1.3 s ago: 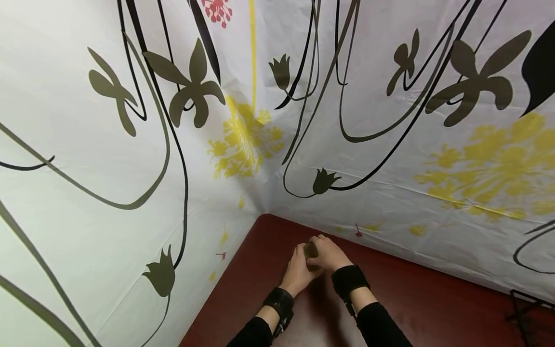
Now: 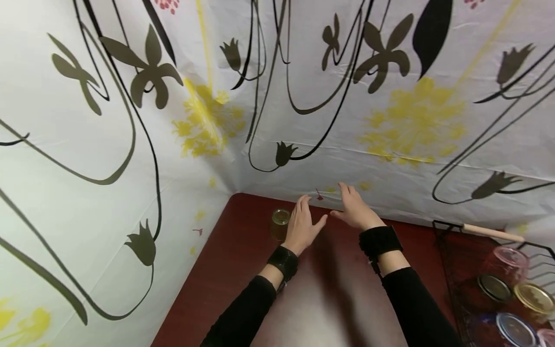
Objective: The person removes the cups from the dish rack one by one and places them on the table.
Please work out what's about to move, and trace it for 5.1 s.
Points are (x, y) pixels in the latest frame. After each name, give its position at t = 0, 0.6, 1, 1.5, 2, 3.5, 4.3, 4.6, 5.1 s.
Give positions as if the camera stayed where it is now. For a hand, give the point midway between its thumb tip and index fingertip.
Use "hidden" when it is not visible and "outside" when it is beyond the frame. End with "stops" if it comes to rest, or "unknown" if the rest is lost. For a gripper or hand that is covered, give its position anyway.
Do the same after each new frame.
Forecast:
dark smoky glass cup: (487, 292) (487, 292) hidden hidden hidden (494, 262) (426, 225) (392, 218) (352, 213)
left hand: (322, 207) (371, 219) (412, 248) (442, 267) (458, 283) (498, 271) (428, 231) (395, 222) (354, 218)
right hand: (339, 198) (394, 204) (428, 218) (465, 239) (489, 268) (497, 266) (430, 226) (396, 217) (355, 213)

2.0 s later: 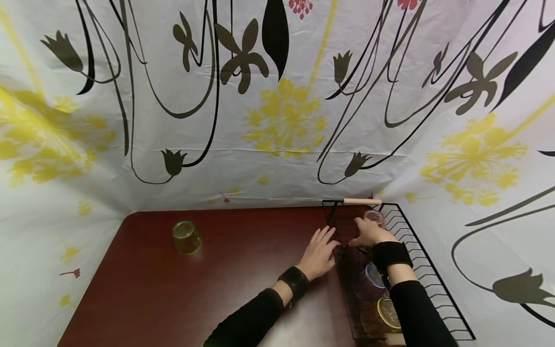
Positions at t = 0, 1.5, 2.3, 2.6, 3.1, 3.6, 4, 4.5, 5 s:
dark smoky glass cup: hidden (355, 229) (306, 209) (279, 209) (245, 211) (221, 213) (214, 222) (209, 228) (210, 233)
left hand: (340, 252) (360, 235) (311, 214) (285, 212) (251, 215) (228, 216) (221, 225) (218, 229) (219, 235)
right hand: (356, 234) (357, 231) (310, 209) (284, 207) (249, 210) (224, 212) (218, 219) (213, 228) (215, 232)

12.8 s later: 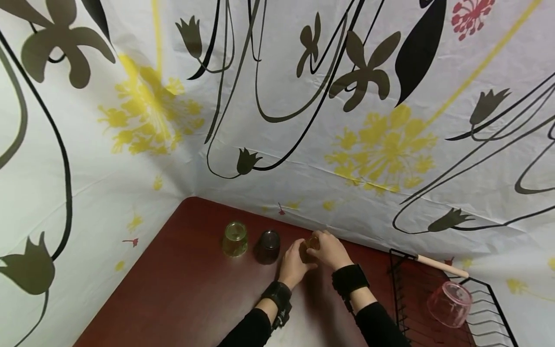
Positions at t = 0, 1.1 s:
small amber glass cup: (310, 248) (324, 246)
left hand: (314, 251) (339, 245)
right hand: (312, 246) (348, 232)

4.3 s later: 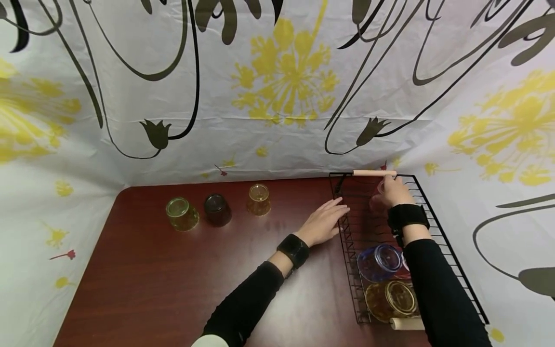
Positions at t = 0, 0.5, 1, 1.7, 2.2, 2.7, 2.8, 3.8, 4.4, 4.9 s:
small pink glass cup: (380, 199) (375, 187) (372, 181) (337, 175) (309, 177) (300, 183) (299, 186) (294, 202) (295, 202) (302, 203)
left hand: (348, 218) (355, 189) (376, 183) (341, 177) (311, 180) (302, 188) (301, 190) (298, 206) (297, 199) (312, 197)
right hand: (384, 188) (381, 176) (377, 174) (341, 166) (312, 169) (303, 175) (302, 178) (298, 195) (300, 188) (320, 185)

